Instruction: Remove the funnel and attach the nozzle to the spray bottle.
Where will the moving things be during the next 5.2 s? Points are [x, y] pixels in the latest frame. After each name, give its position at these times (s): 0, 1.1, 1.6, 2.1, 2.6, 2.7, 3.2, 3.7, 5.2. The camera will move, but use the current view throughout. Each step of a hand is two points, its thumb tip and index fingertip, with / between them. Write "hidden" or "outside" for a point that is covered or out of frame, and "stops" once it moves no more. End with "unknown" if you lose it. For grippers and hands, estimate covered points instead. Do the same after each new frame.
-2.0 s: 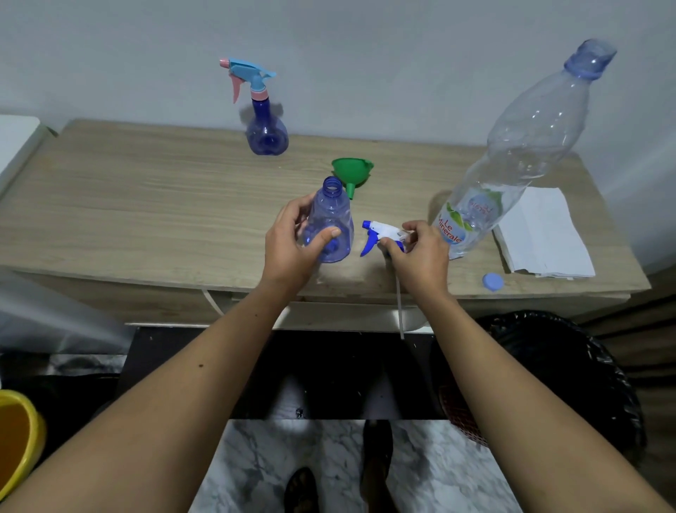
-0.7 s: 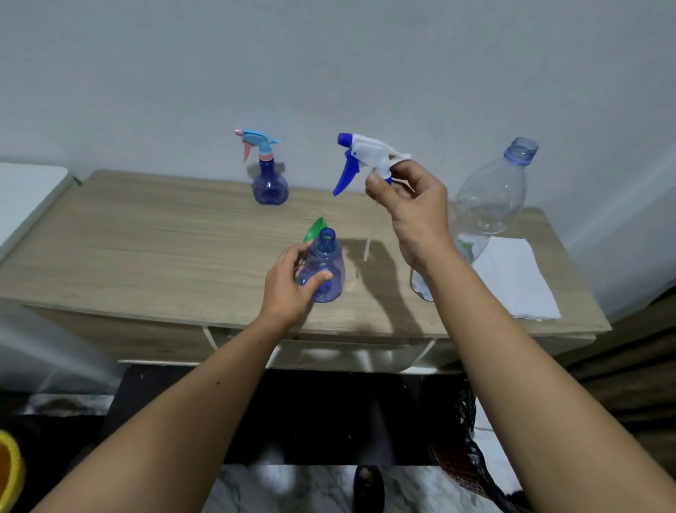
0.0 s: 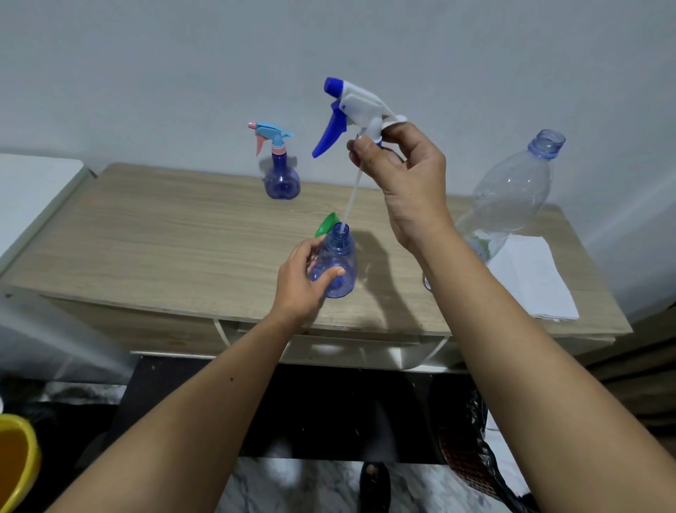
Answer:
white and blue spray nozzle: [359, 107] [335, 213] [338, 206] [351, 209] stops
left hand: [340, 271]/[328, 241] [341, 270]/[324, 240] [340, 272]/[325, 243] [341, 272]/[326, 246] [340, 272]/[325, 248] [341, 273]/[326, 245] [342, 272]/[326, 245] [342, 272]/[325, 246] [338, 286]/[319, 250]
right hand: [359, 148]/[368, 142] [336, 236]/[342, 222] [340, 241]/[342, 225] [336, 247]/[354, 232] [329, 246]/[345, 226] [338, 243]/[342, 225] [342, 241]/[346, 229] [336, 245]/[349, 233] [332, 234]/[360, 206]

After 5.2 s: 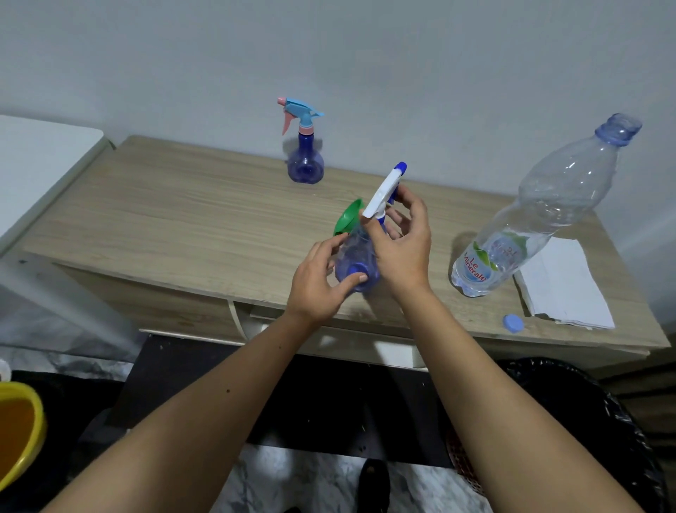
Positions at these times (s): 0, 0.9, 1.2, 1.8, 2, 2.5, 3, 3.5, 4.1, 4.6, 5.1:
translucent blue tapered spray bottle: [359, 259] [331, 289] [318, 291] [319, 295] [321, 299] [323, 303] [318, 302] [319, 297] [321, 300] [323, 299] [344, 273]
white and blue spray nozzle: [384, 193] [315, 202] [305, 209] [307, 213] [308, 218] [304, 222] [301, 222] [300, 217] [302, 222] [299, 221] [335, 188]
left hand: [363, 275]/[344, 236] [266, 251]/[252, 232] [263, 250]/[252, 231] [262, 253]/[247, 231] [262, 253]/[247, 232] [262, 251]/[247, 231] [262, 251]/[248, 230] [263, 251]/[248, 230] [262, 251]/[247, 231] [263, 252]/[249, 232] [273, 253]/[262, 235]
right hand: [363, 219]/[394, 191] [314, 204]/[317, 208] [311, 206]/[304, 194] [315, 215]/[312, 206] [315, 219]/[312, 212] [312, 225]/[306, 218] [311, 227]/[301, 229] [305, 221]/[305, 248] [305, 219]/[304, 255] [303, 223]/[303, 254] [334, 207]/[335, 203]

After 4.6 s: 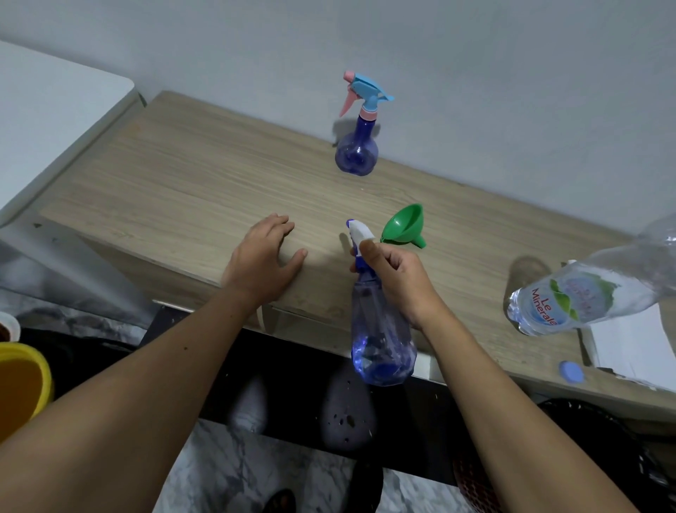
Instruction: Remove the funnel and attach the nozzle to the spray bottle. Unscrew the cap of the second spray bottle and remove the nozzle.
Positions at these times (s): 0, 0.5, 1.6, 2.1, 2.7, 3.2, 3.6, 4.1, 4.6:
translucent blue tapered spray bottle: [380, 334] [405, 306] [444, 228] [448, 142] [428, 161] stops
white and blue spray nozzle: [360, 234] [413, 203] [489, 145] [497, 58] [456, 92] stops
left hand: [302, 252]/[289, 225] [314, 255]/[303, 231] [451, 256]/[419, 211] [459, 166]/[432, 125] [437, 183]/[412, 157] [441, 183]/[415, 150] [394, 182]/[378, 162] [373, 166]/[343, 133] [365, 180]/[339, 142]
right hand: [364, 235]/[353, 267] [405, 223]/[403, 216] [486, 184]/[494, 172] [495, 90]/[495, 87] [460, 118]/[459, 113] [460, 119]/[460, 113] [429, 160]/[439, 152] [366, 124]/[379, 107] [363, 123]/[368, 111]

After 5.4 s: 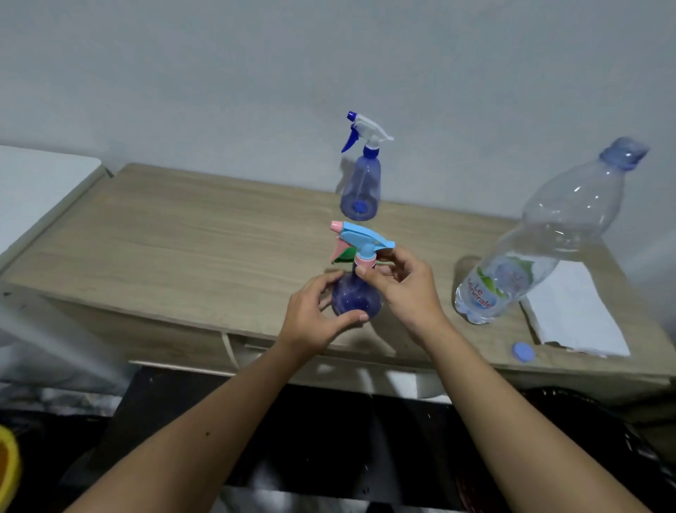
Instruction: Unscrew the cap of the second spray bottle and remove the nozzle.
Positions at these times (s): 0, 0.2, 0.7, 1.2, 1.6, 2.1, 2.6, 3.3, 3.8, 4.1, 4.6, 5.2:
round purple spray bottle: [356, 294] [370, 310] [374, 313] [374, 311] [371, 309] [371, 309] [371, 311] [373, 310] [377, 308] stops
light blue and pink spray nozzle: [360, 239] [378, 258] [385, 263] [385, 268] [393, 271] [393, 272] [390, 272] [401, 271] [428, 219] [471, 188] [426, 283] [415, 296]
left hand: [363, 319]/[340, 277] [380, 334]/[358, 288] [387, 337]/[365, 291] [385, 333]/[364, 295] [385, 336]/[361, 291] [383, 336]/[362, 291] [383, 337]/[361, 292] [387, 338]/[364, 292] [386, 338]/[365, 292] [388, 339]/[365, 293] [390, 334]/[368, 292] [386, 334]/[364, 292]
right hand: [360, 273]/[366, 256] [375, 291]/[383, 273] [381, 296]/[389, 276] [387, 284]/[389, 273] [385, 281]/[393, 270] [394, 283]/[397, 267] [390, 289]/[396, 268] [401, 290]/[396, 268] [419, 242]/[438, 226] [456, 216]/[483, 208] [421, 297]/[439, 300] [415, 304]/[431, 305]

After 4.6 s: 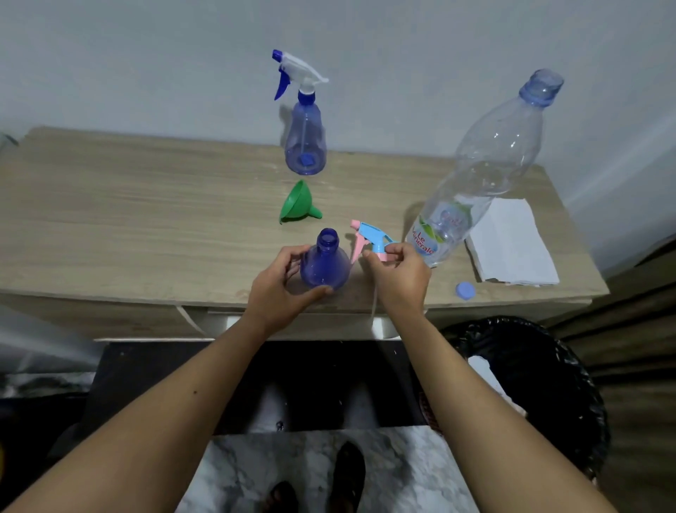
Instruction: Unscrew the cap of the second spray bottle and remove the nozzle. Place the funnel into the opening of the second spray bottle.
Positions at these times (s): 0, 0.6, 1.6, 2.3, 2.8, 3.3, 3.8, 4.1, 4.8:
light blue and pink spray nozzle: [371, 236] [363, 249] stops
green funnel: [299, 203] [299, 203] [296, 206] [307, 170] [337, 201] [336, 210] [330, 215] stops
right hand: [366, 250]/[385, 251] [362, 257]/[379, 256] [297, 207]/[291, 189] [323, 183]/[324, 173] [362, 218]/[361, 209] [357, 234]/[358, 227] [345, 245]/[349, 237] [352, 247]/[354, 228] [450, 215]/[514, 187]

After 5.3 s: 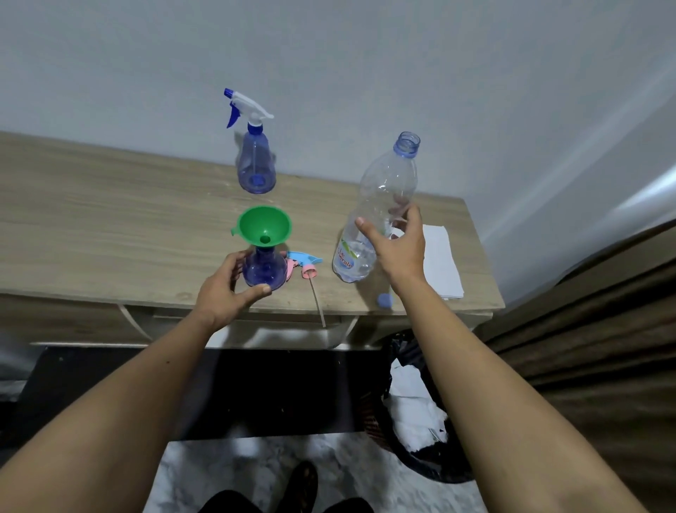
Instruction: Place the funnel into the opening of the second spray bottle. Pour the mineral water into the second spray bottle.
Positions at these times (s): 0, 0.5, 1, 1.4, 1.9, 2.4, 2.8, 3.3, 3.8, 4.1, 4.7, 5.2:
large clear mineral water bottle: [377, 207] [387, 193] [349, 232] [323, 295] [326, 318] [328, 307] [340, 297] [344, 295] [344, 293] [345, 290] [337, 291] [367, 217]
right hand: [358, 219]/[391, 202] [368, 203]/[405, 174] [334, 238]/[374, 203] [310, 289]/[337, 246] [311, 305]/[339, 258] [311, 292]/[337, 248] [316, 289]/[342, 240] [315, 291]/[340, 238] [318, 291]/[339, 238] [319, 293]/[340, 237] [321, 293]/[347, 236] [353, 226]/[400, 187]

